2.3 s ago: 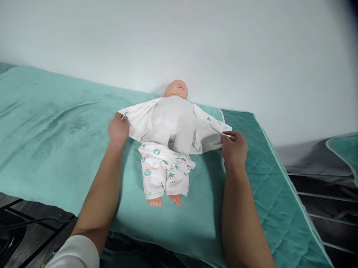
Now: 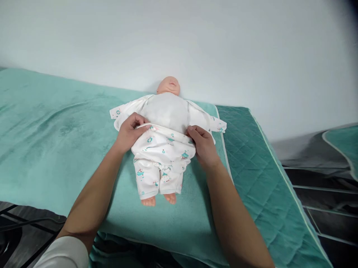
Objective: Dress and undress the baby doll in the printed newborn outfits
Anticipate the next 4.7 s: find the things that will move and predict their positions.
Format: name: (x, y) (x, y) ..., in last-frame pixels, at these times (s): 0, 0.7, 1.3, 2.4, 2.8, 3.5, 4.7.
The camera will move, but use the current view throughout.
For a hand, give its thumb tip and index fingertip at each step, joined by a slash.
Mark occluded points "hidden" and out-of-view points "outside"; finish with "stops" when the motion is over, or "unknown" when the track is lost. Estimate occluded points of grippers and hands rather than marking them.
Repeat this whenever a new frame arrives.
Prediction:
white printed baby pants: (162, 159) (163, 153) (163, 153) (162, 151) (162, 152) (163, 152) (162, 149)
left hand: (151, 126)/(142, 127) (144, 118)/(141, 123) (148, 126)/(149, 121) (154, 133)/(156, 121) (153, 128)/(154, 118) (144, 120)/(145, 118) (156, 104)/(152, 105)
right hand: (188, 126)/(190, 136) (187, 123)/(193, 119) (180, 133)/(184, 126) (176, 131)/(178, 126) (176, 130)/(177, 124) (186, 125)/(186, 124) (174, 113)/(180, 119)

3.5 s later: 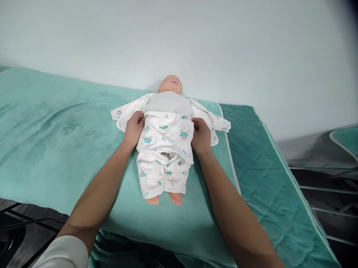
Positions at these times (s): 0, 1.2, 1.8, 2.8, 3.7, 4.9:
white printed baby pants: (165, 151) (164, 147) (163, 145) (164, 144) stops
left hand: (146, 119)/(147, 117) (158, 103)/(154, 104) (146, 101)/(144, 101) (148, 120)/(152, 118) (154, 115)/(157, 115) (153, 113)/(154, 116)
right hand: (189, 123)/(189, 122) (177, 112)/(184, 117) (186, 103)/(185, 103) (185, 126)/(182, 124) (180, 125)/(180, 120) (182, 119)/(183, 122)

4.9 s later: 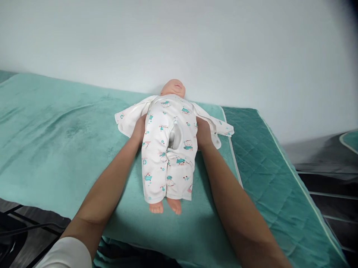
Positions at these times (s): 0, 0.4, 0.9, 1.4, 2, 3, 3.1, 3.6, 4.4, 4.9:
white printed baby pants: (169, 147) (169, 146) (170, 145) (168, 146) (166, 147) (166, 146) (166, 146) (167, 146) (165, 159) (162, 169)
baby doll: (172, 112) (171, 111) (172, 110) (171, 113) (170, 114) (170, 114) (170, 113) (170, 115) (168, 118) (168, 118)
left hand: (155, 116)/(157, 119) (156, 117)/(159, 116) (156, 117)/(158, 115) (147, 114)/(151, 112) (149, 119)/(154, 117) (149, 112)/(152, 111) (150, 113)/(155, 109) (150, 128)/(152, 121) (143, 201)/(151, 192) (143, 198)/(147, 199)
right hand: (185, 122)/(185, 125) (185, 120)/(182, 121) (194, 118)/(188, 115) (181, 118)/(177, 107) (192, 129)/(188, 120) (191, 127)/(187, 122) (191, 127)/(187, 122) (184, 139)/(185, 134) (176, 197)/(173, 195) (171, 209)/(173, 211)

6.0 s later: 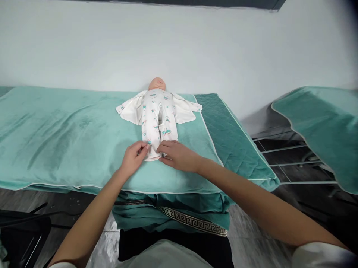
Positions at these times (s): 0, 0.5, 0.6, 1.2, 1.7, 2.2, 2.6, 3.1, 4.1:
left hand: (148, 146)/(148, 151) (145, 128)/(148, 122) (148, 128)/(151, 121) (148, 125)/(148, 123) (144, 133)/(144, 136) (138, 109)/(137, 103) (134, 100)/(134, 104) (153, 95)/(157, 96) (157, 91)/(157, 92)
right hand: (160, 159)/(158, 157) (172, 128)/(169, 124) (170, 127)/(168, 126) (170, 130)/(170, 130) (177, 134)/(175, 136) (180, 105)/(185, 101) (185, 104)/(189, 108) (179, 101)/(179, 104) (163, 93)/(163, 96)

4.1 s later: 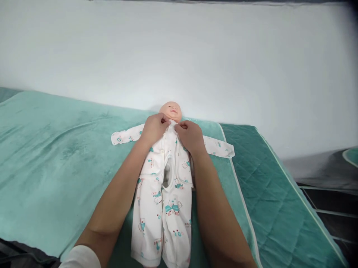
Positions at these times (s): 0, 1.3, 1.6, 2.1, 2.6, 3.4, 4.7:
white printed baby shirt: (169, 145) (168, 147) (168, 149) (164, 153) (164, 152) (166, 154) (167, 160)
left hand: (169, 122)/(169, 124) (171, 126)/(173, 122) (167, 128)/(170, 126) (164, 142)/(163, 142) (168, 139)/(168, 141) (172, 143)/(169, 146) (167, 158)/(161, 160)
right hand: (176, 126)/(177, 130) (167, 133)/(171, 125) (168, 132)/(171, 125) (177, 146)/(178, 148) (172, 142)/(173, 142) (168, 148)/(171, 143) (172, 159)/(180, 171)

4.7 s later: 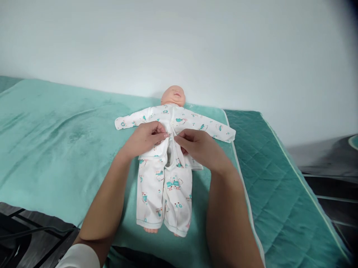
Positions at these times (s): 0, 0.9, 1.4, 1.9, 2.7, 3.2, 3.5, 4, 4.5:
left hand: (171, 135)/(165, 138) (174, 135)/(170, 139) (170, 138)/(172, 137) (168, 139)/(169, 138) (165, 139)/(170, 137) (165, 139)/(170, 136) (166, 137)/(168, 136) (166, 138)/(166, 131) (166, 142)/(166, 138)
right hand: (175, 137)/(183, 148) (173, 127)/(175, 139) (174, 126)/(175, 138) (173, 127)/(175, 138) (171, 141)/(173, 137) (171, 140)/(174, 136) (170, 139)/(174, 136) (171, 138)/(174, 136) (172, 132)/(176, 132)

